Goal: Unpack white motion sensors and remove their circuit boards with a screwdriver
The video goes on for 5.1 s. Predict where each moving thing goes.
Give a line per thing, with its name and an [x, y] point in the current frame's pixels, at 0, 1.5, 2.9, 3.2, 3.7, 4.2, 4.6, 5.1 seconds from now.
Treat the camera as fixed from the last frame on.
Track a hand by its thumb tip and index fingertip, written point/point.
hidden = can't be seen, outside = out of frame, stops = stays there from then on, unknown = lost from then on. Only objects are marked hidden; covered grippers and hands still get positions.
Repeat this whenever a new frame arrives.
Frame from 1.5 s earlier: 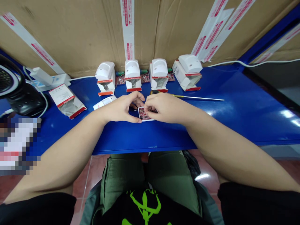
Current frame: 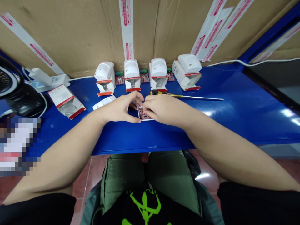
right hand: [143, 109]/[145, 114] [147, 112]/[146, 114] [147, 113]/[146, 116] [146, 111]/[146, 115] [147, 111]/[146, 114] [145, 109]/[142, 111] stops

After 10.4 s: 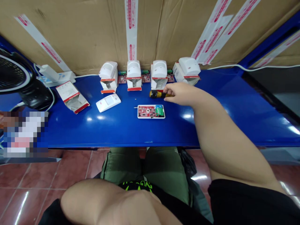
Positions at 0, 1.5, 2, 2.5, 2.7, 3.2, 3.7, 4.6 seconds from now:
screwdriver with black and yellow handle: [180, 96] [176, 96] [197, 71] [172, 66] [160, 64] [157, 55] [161, 58] [159, 55]
right hand: [163, 100]/[162, 96] [165, 100]/[163, 97] [185, 55]/[181, 55] unknown

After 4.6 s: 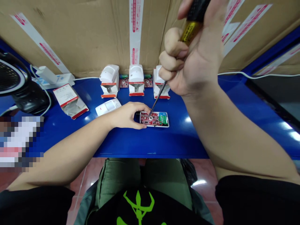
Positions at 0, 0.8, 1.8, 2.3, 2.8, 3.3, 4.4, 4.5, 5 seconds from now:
white sensor base with red circuit board: [154, 119] [154, 119] [154, 119] [154, 119] [154, 120] [154, 119] [161, 143] [163, 149] [151, 125]
screwdriver with black and yellow handle: [174, 64] [173, 62] [170, 64] [176, 67] [167, 60] [169, 62] [231, 76] [224, 76] [205, 86]
left hand: [146, 126]/[149, 118] [147, 128]/[146, 111] [147, 128]/[147, 113] [147, 128]/[147, 116] [147, 127]/[146, 116] [146, 128]/[149, 114] [150, 151]/[158, 135] [152, 158]/[160, 141] [146, 132]/[146, 124]

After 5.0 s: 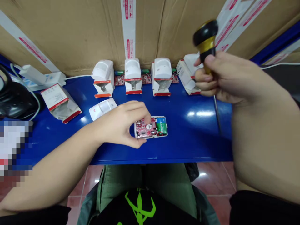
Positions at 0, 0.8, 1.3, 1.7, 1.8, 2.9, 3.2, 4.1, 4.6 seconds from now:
white sensor base with red circuit board: [151, 127] [146, 119] [146, 119] [148, 118] [148, 116] [146, 119] [146, 118] [145, 113] [146, 114]
screwdriver with black and yellow handle: [212, 80] [183, 102] [201, 106] stops
white sensor front cover: [103, 109] [103, 109] [120, 100] [139, 108] [140, 103] [145, 112] [144, 110] [136, 94] [130, 100]
left hand: [145, 136]/[145, 127] [114, 101]/[105, 101] [120, 114]/[123, 99] [139, 119]/[145, 99] [141, 118]/[144, 97] [145, 124]/[149, 106] [144, 124]/[147, 104] [130, 99]/[129, 80] [129, 87]/[131, 88]
right hand: [193, 57]/[198, 67] [169, 105]/[166, 101] [159, 130]/[154, 112] [153, 126]/[146, 104] [154, 125]/[147, 102] [151, 124]/[146, 100] [150, 122]/[150, 101] [152, 123]/[149, 102] [153, 124]/[148, 105]

